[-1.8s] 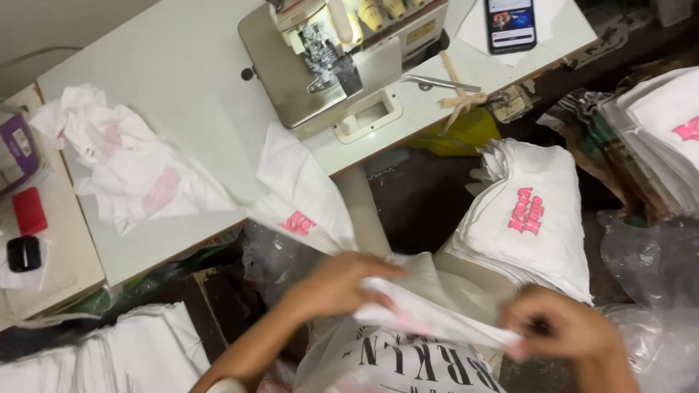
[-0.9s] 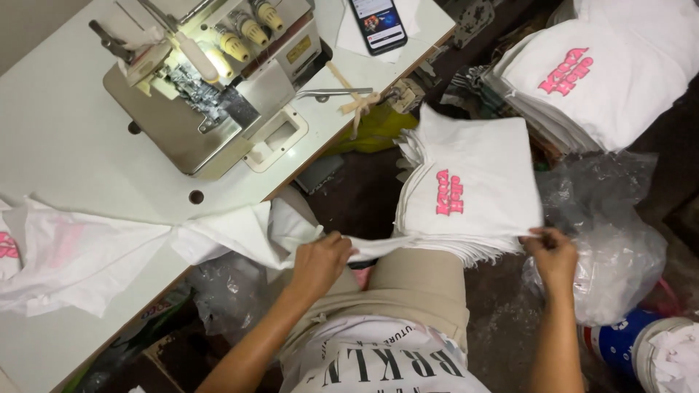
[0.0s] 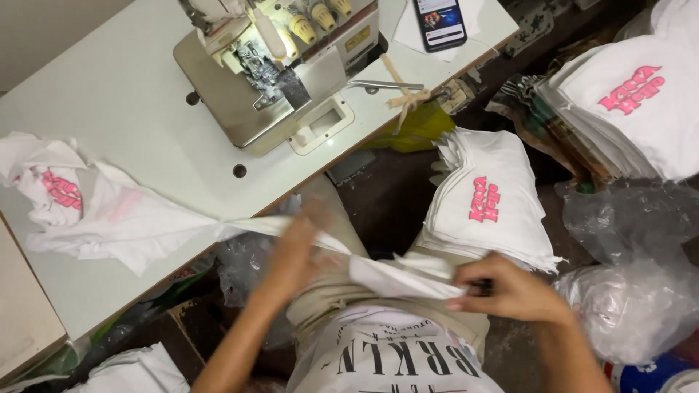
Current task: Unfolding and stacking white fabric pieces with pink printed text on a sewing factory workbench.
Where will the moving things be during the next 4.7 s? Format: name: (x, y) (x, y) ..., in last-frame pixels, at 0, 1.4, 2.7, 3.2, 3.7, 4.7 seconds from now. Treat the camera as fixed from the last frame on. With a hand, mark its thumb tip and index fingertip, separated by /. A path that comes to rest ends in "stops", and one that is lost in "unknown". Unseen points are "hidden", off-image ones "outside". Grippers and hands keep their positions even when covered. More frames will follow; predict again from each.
white fabric piece with pink text: (402, 277) (496, 196) (496, 196) (496, 196) hidden hidden
white fabric piece with pink text: (273, 227) (381, 241) (481, 291) (591, 171) (499, 189) (502, 210)
white fabric piece with pink text: hidden (300, 204) (335, 233) (384, 188) (370, 234) (535, 180)
black thread snips: (478, 287) (530, 242) (609, 341) outside (570, 266) (637, 195)
left hand: (338, 259)/(329, 202) (381, 260)/(379, 264) (308, 251)/(311, 252) (385, 176)/(369, 177) (393, 250)/(377, 257) (410, 173)/(400, 183)
right hand: (446, 310)/(470, 303) (511, 235)/(516, 224) (579, 367)/(582, 367) (685, 199)/(696, 196) (556, 258)/(564, 249) (627, 185)/(640, 173)

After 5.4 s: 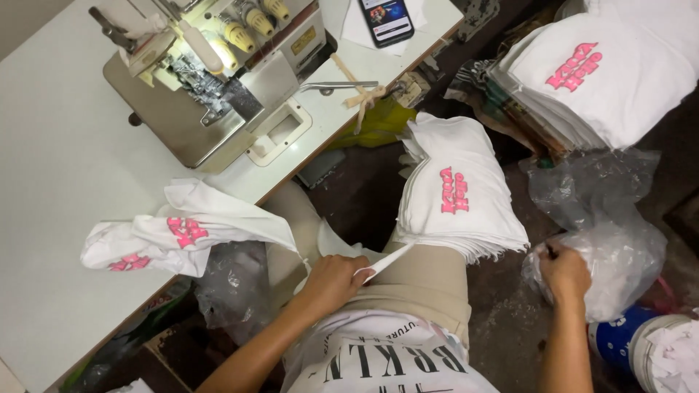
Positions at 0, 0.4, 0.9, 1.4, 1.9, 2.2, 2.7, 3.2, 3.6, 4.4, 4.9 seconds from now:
white fabric piece with pink text: (352, 251) (348, 264) (363, 279) (502, 258) (499, 151) (459, 184) (454, 194) (454, 194) (454, 194) hidden hidden
white fabric piece with pink text: (224, 218) (224, 218) (221, 234) (305, 283) (359, 201) (350, 252) (337, 269) (422, 291) (563, 157) (482, 181) (482, 181)
white fabric piece with pink text: (120, 249) (120, 249) (120, 249) (120, 249) (120, 249) (120, 249) (120, 249) (297, 240) (352, 209) (373, 241) (433, 269)
black thread snips: (549, 251) (436, 238) (445, 276) (636, 198) (598, 228) (554, 239) (418, 266) (546, 296) outside (475, 232) (488, 269)
left hand: (370, 270)/(365, 275) (382, 283)/(378, 291) (301, 267)/(284, 250) (267, 260)/(269, 216) (352, 234)/(352, 235) (370, 273)/(370, 274) (381, 286)/(384, 286) (288, 247)/(295, 245) (373, 161)/(351, 159) (391, 257)/(390, 259) (397, 248)/(417, 254)
right hand: (537, 245)/(543, 238) (417, 239)/(409, 234) (421, 311)/(429, 303) (578, 178)/(589, 175) (570, 213)/(576, 206) (533, 229)/(538, 226) (398, 284)/(385, 269) (524, 322)/(528, 322) (673, 160)/(679, 156) (461, 229)/(461, 215) (460, 285)/(471, 283)

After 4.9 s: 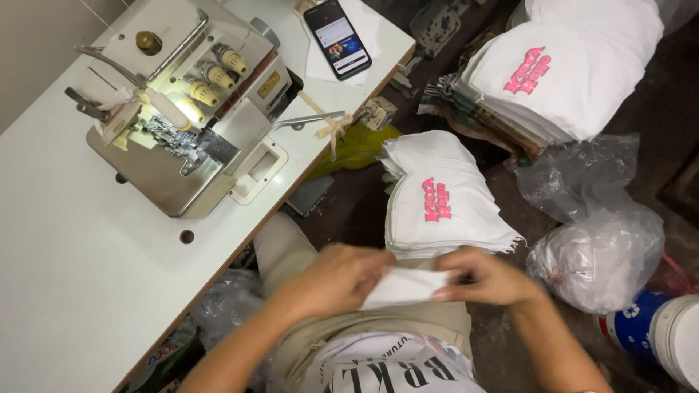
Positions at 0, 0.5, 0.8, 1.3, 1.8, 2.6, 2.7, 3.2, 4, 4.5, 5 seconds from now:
white fabric piece with pink text: (404, 286) (533, 125) (477, 152) (440, 190) (431, 189) (435, 183) (436, 188) (437, 188) (452, 192) (451, 209) outside
thick stack of white printed fabric pieces: (442, 204) (442, 204) (442, 204) (442, 204) (442, 204) (435, 172) (438, 179) (444, 180) (463, 186) (467, 210) outside
black thread snips: (463, 277) (673, 163) (559, 221) (483, 236) (399, 174) (342, 93) stops
left hand: (370, 270)/(390, 273) (416, 109)/(425, 110) (421, 198)/(422, 199) (397, 255)/(399, 256) (350, 235)/(344, 221) (423, 200)/(386, 179) (407, 203)/(372, 200) (411, 196)/(396, 204) (404, 208)/(397, 202) (403, 215)/(384, 212) outside
right hand: (437, 297)/(448, 294) (619, 143)/(625, 132) (535, 210)/(540, 202) (467, 239)/(468, 225) (395, 186)/(389, 167) (469, 188)/(477, 187) (480, 216)/(477, 224) (481, 223)/(476, 225) (496, 271)/(502, 241) (499, 253)/(488, 241) outside

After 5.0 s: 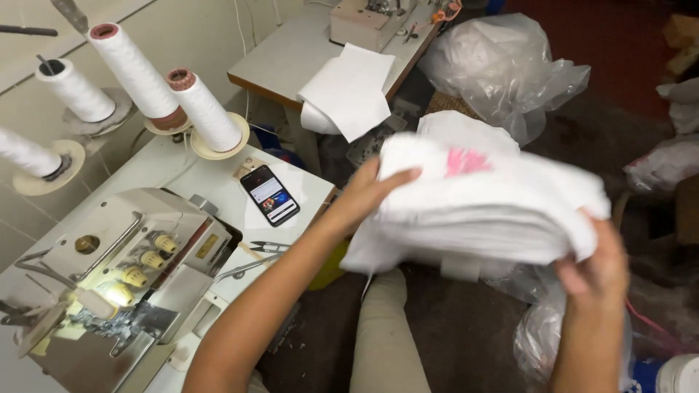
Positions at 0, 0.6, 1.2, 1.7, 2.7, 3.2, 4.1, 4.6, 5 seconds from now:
white fabric piece with pink text: (486, 175) (463, 173) (461, 170) (459, 174) hidden hidden hidden hidden hidden
thick stack of white printed fabric pieces: (483, 207) (461, 183) (461, 180) (460, 184) hidden hidden hidden hidden hidden
left hand: (417, 172)/(415, 167) (374, 246)/(363, 245) (281, 392)/(263, 382) unknown
right hand: (580, 213)/(564, 195) (503, 203)/(514, 217) (496, 207)/(526, 225) (349, 349)/(363, 314) unknown

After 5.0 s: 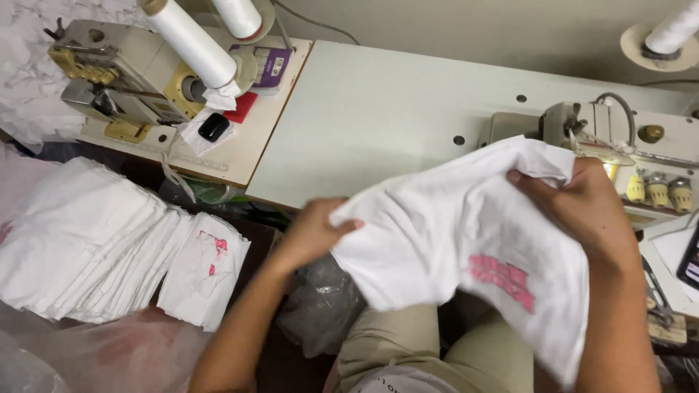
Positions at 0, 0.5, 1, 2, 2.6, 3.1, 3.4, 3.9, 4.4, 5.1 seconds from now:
thin stack of white Hello Kitty fabric pieces: (470, 229) (381, 120) (371, 164) (365, 165) stops
white fabric piece with pink text: (205, 264) (205, 264) (205, 264) (203, 241) (343, 297) (355, 254) (410, 269) (406, 310) (447, 250) (479, 246)
stack of plain white fabric pieces: (199, 282) (199, 282) (199, 282) (196, 261) (381, 331) (397, 333) stops
left hand: (366, 232)/(367, 217) (293, 148)/(315, 130) (367, 175)/(362, 156) (209, 267)/(202, 261) (347, 289)/(348, 295) (356, 251)/(365, 229) (402, 276)/(424, 231) (374, 306)/(371, 309) (396, 227)/(401, 204) (457, 294)/(443, 284)
right hand: (507, 182)/(514, 176) (468, 147)/(452, 130) (426, 233)/(426, 210) (416, 234)/(418, 212) (419, 305)/(423, 277) (444, 333)/(447, 308) (426, 291)/(436, 250) (462, 335)/(477, 305) (498, 271)/(504, 267) (496, 223)/(517, 203)

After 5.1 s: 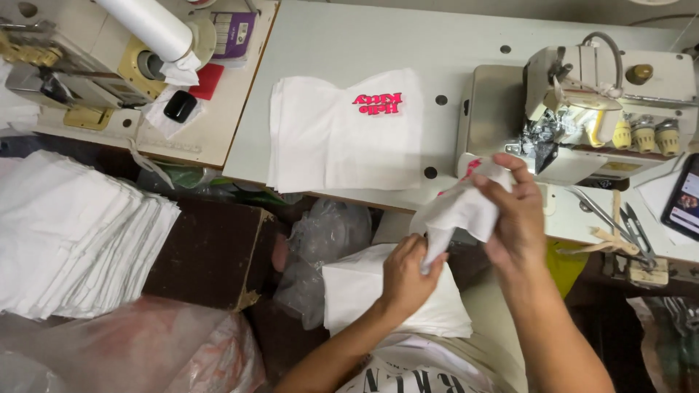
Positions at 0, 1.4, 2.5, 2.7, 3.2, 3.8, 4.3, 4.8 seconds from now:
white fabric piece with pink text: (464, 207) (344, 128) (344, 135) (346, 130) stops
stack of plain white fabric pieces: (382, 295) (382, 295) (382, 295) (382, 295) (404, 294) (401, 279) (402, 268) (409, 252)
left hand: (444, 257)/(430, 248) (280, 179)/(279, 175) (331, 185)/(325, 164) (366, 266)/(367, 244) (397, 254)/(403, 252) (424, 268)/(411, 259) (385, 249)/(386, 245) (403, 241)/(388, 239)
right hand: (480, 181)/(501, 158) (402, 148)/(411, 138) (438, 217)/(433, 203) (457, 260)/(462, 256) (453, 296)/(454, 289) (444, 281)/(425, 276) (439, 283)/(439, 261) (445, 251)/(450, 224)

